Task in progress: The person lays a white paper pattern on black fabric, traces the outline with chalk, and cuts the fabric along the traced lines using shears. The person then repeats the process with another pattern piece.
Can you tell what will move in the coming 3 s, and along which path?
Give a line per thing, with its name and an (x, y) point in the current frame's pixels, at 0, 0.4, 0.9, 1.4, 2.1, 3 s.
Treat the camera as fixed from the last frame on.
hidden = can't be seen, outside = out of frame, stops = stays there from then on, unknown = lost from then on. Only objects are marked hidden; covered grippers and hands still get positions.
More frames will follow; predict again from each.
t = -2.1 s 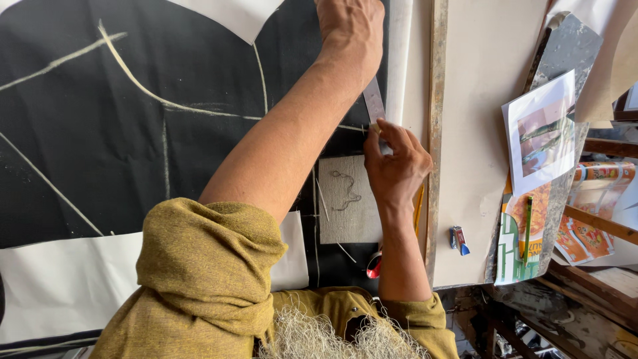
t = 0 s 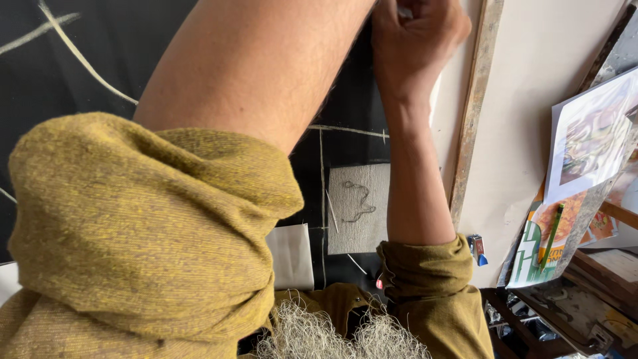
long steel ruler: hidden hidden hidden hidden (384, 11) (396, 232)

